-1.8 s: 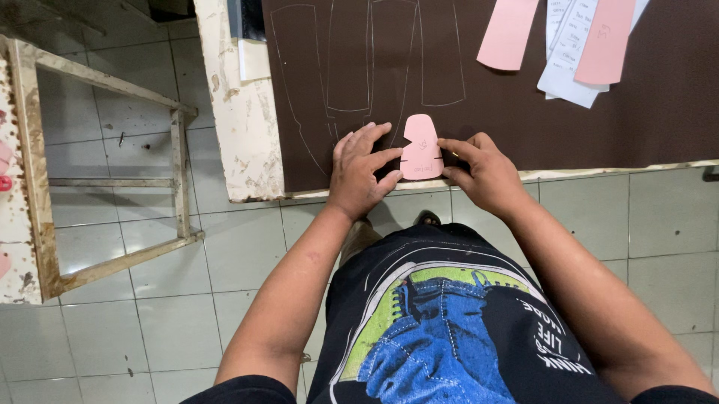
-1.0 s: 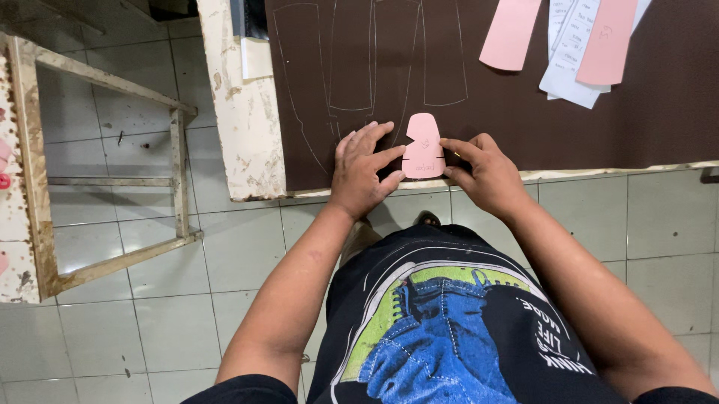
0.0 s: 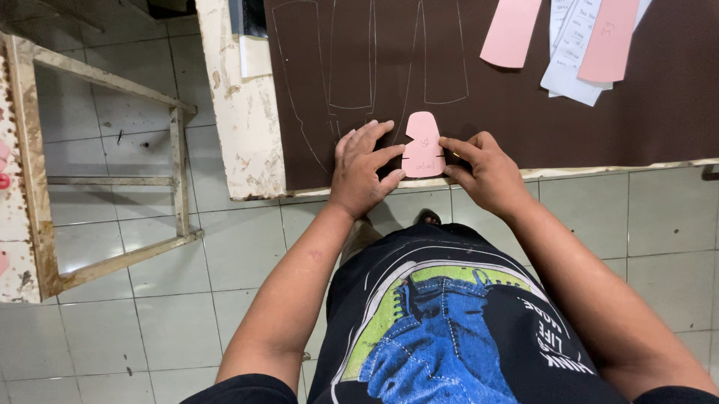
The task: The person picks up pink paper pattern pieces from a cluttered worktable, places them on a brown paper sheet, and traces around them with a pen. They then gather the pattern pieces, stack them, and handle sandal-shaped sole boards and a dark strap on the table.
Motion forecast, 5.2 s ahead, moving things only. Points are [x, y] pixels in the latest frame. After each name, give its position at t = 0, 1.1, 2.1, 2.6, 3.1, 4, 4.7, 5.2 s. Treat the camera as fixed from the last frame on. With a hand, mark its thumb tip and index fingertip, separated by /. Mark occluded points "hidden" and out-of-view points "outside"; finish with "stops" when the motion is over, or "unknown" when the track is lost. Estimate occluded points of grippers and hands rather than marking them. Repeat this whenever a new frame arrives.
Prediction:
thin gold tracing pen: hidden hidden [458, 124] hidden hidden hidden [416, 120] [428, 114]
left hand: [402, 175]/[401, 151] [403, 173]/[402, 148] [423, 189]/[430, 161] [434, 190]/[427, 168] [434, 191]/[426, 161] [436, 187]/[435, 168] stops
right hand: [447, 172]/[443, 142] [447, 169]/[443, 139] [457, 125]/[450, 123] [413, 156]/[415, 154] [422, 157]/[424, 148] [429, 134]/[431, 130] [420, 123]/[425, 119] [432, 107]/[432, 100]

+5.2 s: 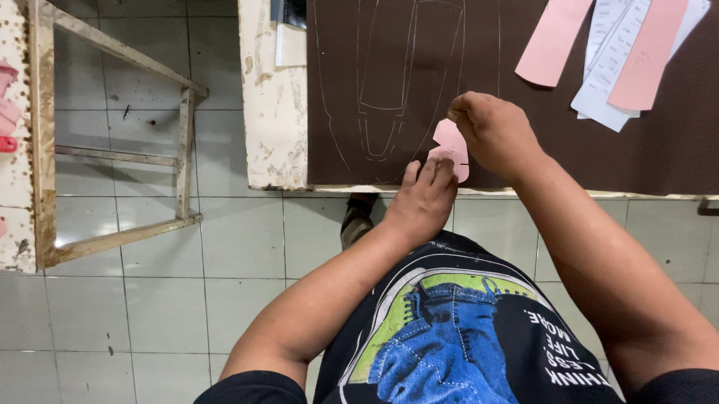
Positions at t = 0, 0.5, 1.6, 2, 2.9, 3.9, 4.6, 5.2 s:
small notched pink pattern piece: [451, 148] [451, 147] [449, 148] [447, 150] [448, 148] [522, 149] [503, 155] [505, 141]
thin gold tracing pen: [450, 122] [463, 116] [476, 166] [473, 181] hidden hidden hidden hidden
left hand: [446, 193]/[451, 174] [442, 195]/[452, 171] [429, 175]/[445, 171] [423, 169]/[437, 172] [421, 165]/[435, 167] [441, 228]/[434, 225] [441, 219]/[434, 216] [377, 161]/[363, 132]
right hand: [455, 116]/[455, 109] [469, 117]/[471, 110] [483, 172]/[487, 165] [475, 189]/[479, 181] [458, 171]/[458, 165] [531, 154]/[529, 160] [513, 162]/[512, 161] [520, 141]/[516, 149]

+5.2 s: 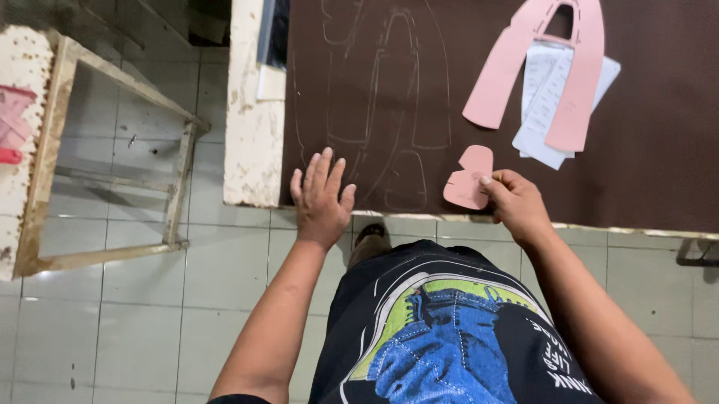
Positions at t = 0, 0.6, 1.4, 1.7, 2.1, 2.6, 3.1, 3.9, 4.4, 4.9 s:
small notched pink pattern piece: [471, 178] [483, 176] [481, 190] [478, 190] [478, 192] [479, 193] [481, 192] [450, 121] [453, 140] [455, 140]
thin gold tracing pen: hidden hidden hidden hidden hidden hidden hidden [491, 123] [486, 141] [486, 142]
left hand: [352, 191]/[340, 163] [347, 190]/[335, 162] [360, 208]/[356, 182] [355, 205]/[352, 181] [322, 175]/[314, 154] [306, 175]/[302, 156] [280, 168]/[283, 151] [276, 166]/[275, 154] [288, 163]/[282, 153] [300, 159]/[295, 151]
right hand: [483, 178]/[481, 186] [496, 181]/[501, 180] [495, 196]/[497, 194] [492, 198]/[495, 194] [490, 199]/[496, 197] [490, 200]/[501, 200] [492, 199]/[503, 199] [468, 129]/[470, 128] [468, 148]/[469, 147] [468, 147]/[475, 144]

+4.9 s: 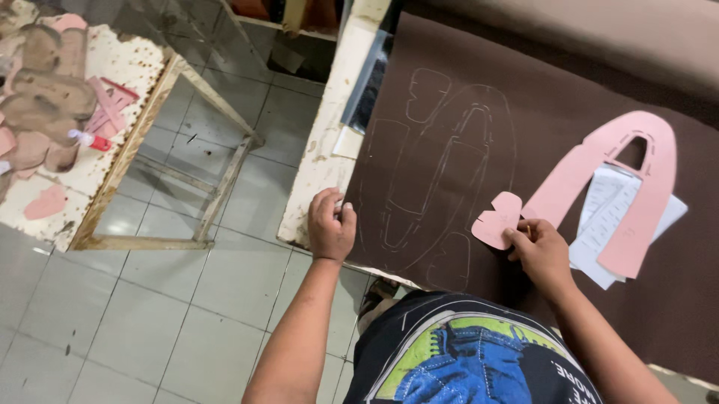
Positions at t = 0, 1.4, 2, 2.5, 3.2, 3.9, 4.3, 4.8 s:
small notched pink pattern piece: [498, 221] [508, 179] [533, 204] [520, 233] [513, 230] stops
thin gold tracing pen: [528, 231] [546, 184] hidden hidden hidden hidden [540, 242] [539, 242]
left hand: [347, 204]/[344, 196] [379, 235]/[374, 211] [357, 247]/[349, 218] [348, 250]/[342, 221] stops
right hand: [510, 232]/[516, 230] [523, 187]/[527, 185] [550, 210]/[559, 200] [539, 242]/[539, 236] [528, 238]/[536, 235] stops

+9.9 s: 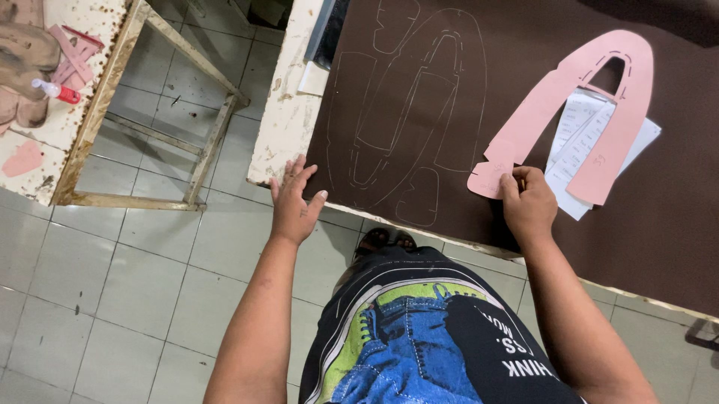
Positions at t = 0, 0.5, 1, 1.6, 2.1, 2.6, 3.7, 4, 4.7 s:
small notched pink pattern piece: [492, 172] [490, 173] [460, 143] [490, 132] hidden hidden hidden hidden hidden
thin gold tracing pen: hidden hidden [499, 146] hidden hidden [146, 139] hidden hidden hidden
left hand: [324, 196]/[316, 169] [325, 194]/[316, 167] [329, 187]/[322, 163] [332, 189]/[326, 169] [189, 277]/[191, 264] [130, 333]/[143, 326] outside/[26, 229] outside/[22, 185] [23, 185]/[32, 188]
right hand: [505, 176]/[514, 176] [506, 175]/[514, 173] [484, 145]/[489, 136] [424, 124]/[417, 124] [238, 153]/[241, 150] [135, 153]/[140, 151] [53, 134]/[72, 135] [61, 160]/[78, 164] [23, 168]/[50, 164]

